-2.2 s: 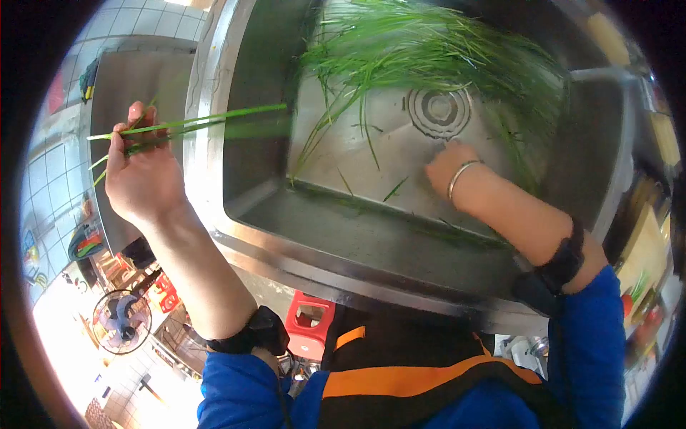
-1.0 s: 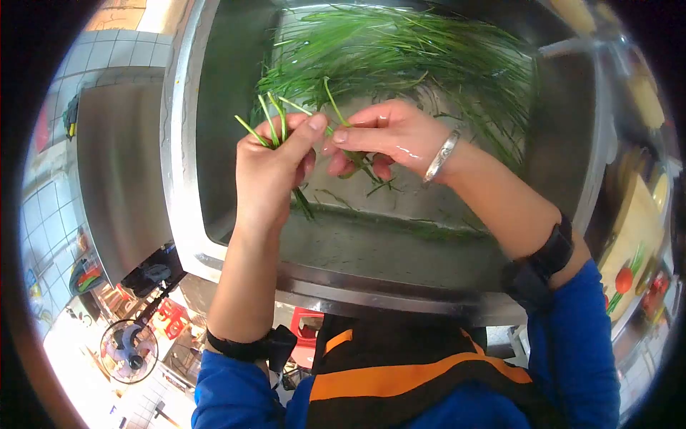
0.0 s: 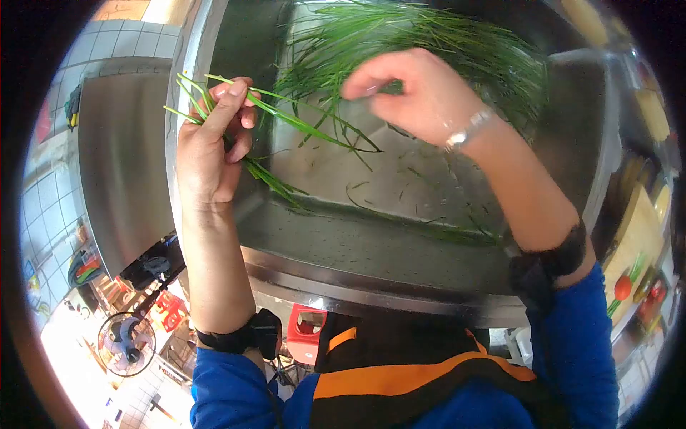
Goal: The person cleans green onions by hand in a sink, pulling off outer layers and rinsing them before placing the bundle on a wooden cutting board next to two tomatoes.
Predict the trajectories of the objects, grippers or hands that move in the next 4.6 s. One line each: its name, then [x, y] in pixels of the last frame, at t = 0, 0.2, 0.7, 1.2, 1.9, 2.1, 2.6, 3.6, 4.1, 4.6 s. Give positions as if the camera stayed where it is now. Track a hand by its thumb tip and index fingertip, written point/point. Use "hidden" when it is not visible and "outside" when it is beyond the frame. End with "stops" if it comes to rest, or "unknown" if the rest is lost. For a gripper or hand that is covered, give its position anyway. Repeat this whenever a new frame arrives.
bunch of green onions: [234, 150] [230, 146] [195, 147] [187, 152] [187, 157] [185, 167] [190, 190] [265, 161] [297, 161] [294, 158]
green onion stalk: [289, 118] [288, 112] [264, 115] [253, 104] [230, 100] [210, 144] hidden hidden hidden hidden
green onion stalk: hidden hidden hidden hidden hidden hidden hidden [340, 148] [336, 124] [335, 124]
left hand: [234, 85]/[243, 84] [235, 76]/[239, 79] [184, 88]/[188, 84] [166, 99]/[169, 99] [166, 108]/[170, 107] [152, 135]/[166, 129] [151, 153]/[163, 138] [288, 123]/[302, 114] [333, 125]/[338, 130] [332, 122]/[335, 127]
right hand: [368, 97]/[353, 88] [329, 120]/[326, 123] [350, 135]/[348, 146] [357, 117]/[349, 121] [390, 116]/[386, 123] [442, 167]/[444, 163] [366, 106]/[341, 97] [361, 146]/[354, 146] [381, 97]/[368, 86] [359, 102]/[362, 107]

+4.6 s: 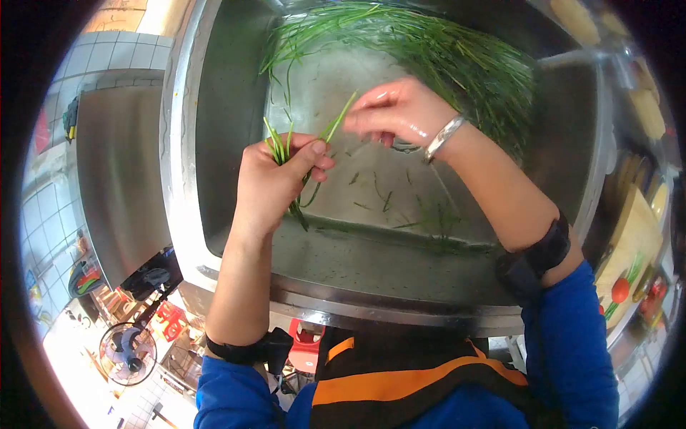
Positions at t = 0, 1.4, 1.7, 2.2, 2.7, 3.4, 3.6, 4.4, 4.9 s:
bunch of green onions: [285, 180] [240, 167] [218, 164] [185, 164] [158, 187] [177, 220] [190, 223] [206, 208] [220, 203]
green onion stalk: [325, 145] [295, 138] [285, 134] [264, 127] [176, 134] hidden hidden hidden hidden
green onion stalk: hidden hidden hidden hidden hidden hidden hidden [342, 120] [350, 143]
left hand: [322, 143]/[325, 147] [233, 105]/[243, 100] [196, 104]/[206, 96] [141, 113]/[151, 101] [107, 165]/[116, 150] [135, 179]/[145, 157] [154, 174]/[167, 157] [184, 157]/[199, 147] [204, 146]/[220, 137]
right hand: [348, 122]/[352, 126] [328, 158]/[325, 169] [343, 161]/[335, 172] [369, 156]/[357, 165] [381, 145]/[378, 141] [460, 60]/[466, 49] [423, 57]/[421, 52] [382, 91]/[383, 85] [388, 187]/[382, 189]

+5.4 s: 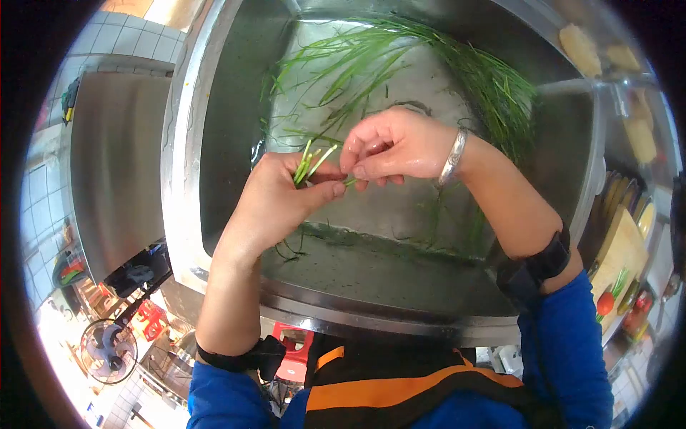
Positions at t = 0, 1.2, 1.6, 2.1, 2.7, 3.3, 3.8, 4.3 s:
bunch of green onions: [297, 188] [268, 165] [258, 159] [217, 155] [190, 155] [156, 164] [191, 183] [309, 179]
green onion stalk: [348, 182] [312, 160] [323, 149] [270, 143] [263, 126] [184, 121] hidden hidden
left hand: [333, 187]/[339, 175] [316, 123]/[323, 130] [290, 92]/[287, 92] [215, 85]/[218, 77] [171, 97]/[175, 88] [101, 143]/[111, 126] [202, 115]/[215, 111] [327, 191]/[329, 175]
right hand: [361, 174]/[351, 174] [376, 66]/[368, 67] [307, 143]/[313, 152] [325, 152]/[320, 158] [338, 163]/[330, 173] [408, 198]/[410, 188] [384, 175]/[386, 169] [360, 194]/[357, 189]

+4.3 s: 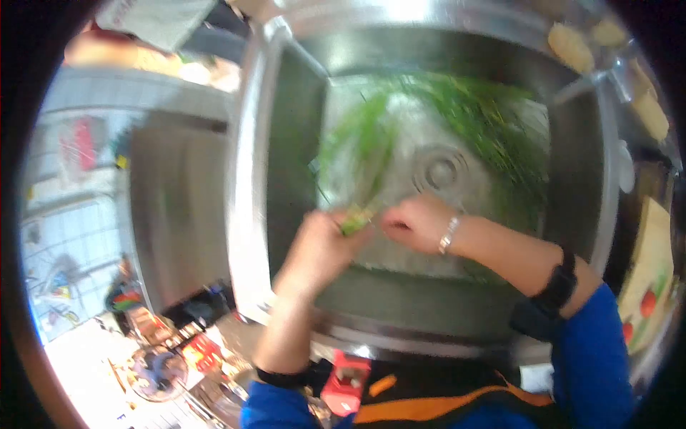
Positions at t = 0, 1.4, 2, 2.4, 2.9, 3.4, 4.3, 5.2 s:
bunch of green onions: [348, 225] [328, 257] [210, 302] [212, 323] [221, 312] [221, 312] [196, 326] [206, 337]
green onion stalk: hidden [380, 257] [227, 276] [209, 280] [219, 283] [229, 276] [196, 272] [195, 278]
left hand: [364, 234]/[365, 220] [364, 249]/[374, 238] [187, 269]/[203, 266] [164, 290]/[171, 281] [165, 271]/[175, 252] [176, 269]/[187, 251] [150, 291]/[156, 275] [153, 309]/[155, 287]
right hand: [393, 233]/[392, 230] [385, 252]/[382, 259] [424, 230]/[419, 237] [433, 211]/[433, 203] [276, 272]/[296, 270] [312, 286]/[314, 286] [342, 226]/[355, 241] [354, 272]/[332, 276]

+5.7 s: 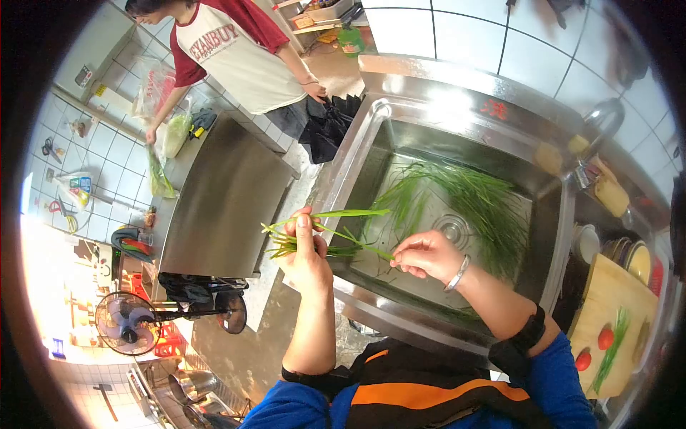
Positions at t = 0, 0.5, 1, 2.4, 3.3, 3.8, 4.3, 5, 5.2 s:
bunch of green onions: [316, 249] [292, 255] [352, 254] [385, 237] [363, 235] [370, 231] [370, 228] [377, 226] [380, 229]
green onion stalk: [338, 213] [286, 238] hidden hidden hidden hidden hidden hidden hidden
green onion stalk: hidden hidden hidden [407, 233] [383, 226] [396, 228] [393, 228] [399, 223] [397, 230]
left hand: [302, 218]/[307, 213] [265, 235]/[272, 230] [330, 226]/[342, 228] [395, 239]/[391, 237] [375, 215]/[379, 218] [386, 212]/[385, 209] [391, 215]/[387, 210] [398, 217]/[396, 217] [400, 224]/[398, 224]
right hand: [398, 254]/[394, 259] [443, 280]/[442, 278] [411, 233]/[414, 227] [402, 216]/[402, 220] [403, 212]/[397, 215] [398, 217]/[395, 226] [401, 206]/[400, 206] [408, 209]/[401, 193] [409, 216]/[406, 213]

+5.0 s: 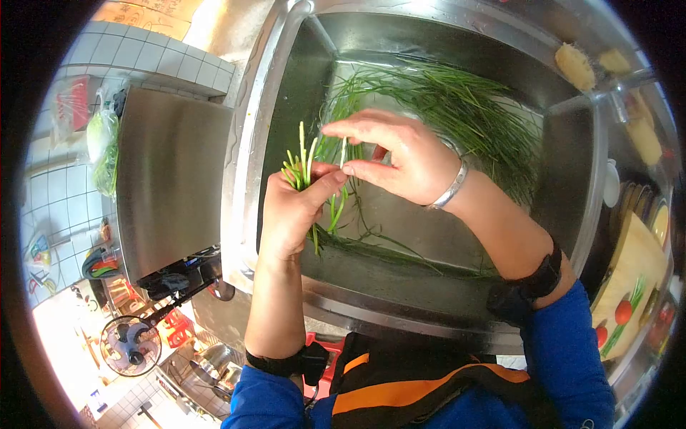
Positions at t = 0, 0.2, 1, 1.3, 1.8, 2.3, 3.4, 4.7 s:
bunch of green onions: [307, 198] [312, 201] [314, 218] [315, 222] [296, 200] [246, 193] [221, 212] [318, 213]
green onion stalk: [343, 188] [343, 197] [339, 213] [341, 212] [339, 185] [318, 182] [280, 173] hidden
left hand: [340, 173]/[338, 173] [347, 184]/[345, 183] [338, 197]/[342, 199] [335, 197]/[341, 196] [326, 173]/[322, 167] [248, 148]/[247, 149] [202, 171]/[204, 171] [300, 178]/[312, 176]
right hand: [354, 159]/[334, 132] [360, 169]/[353, 162] [367, 146]/[360, 140] [377, 123]/[371, 126] [340, 182]/[333, 182] [354, 209]/[352, 219] [368, 185]/[366, 195] [394, 199]/[386, 209]

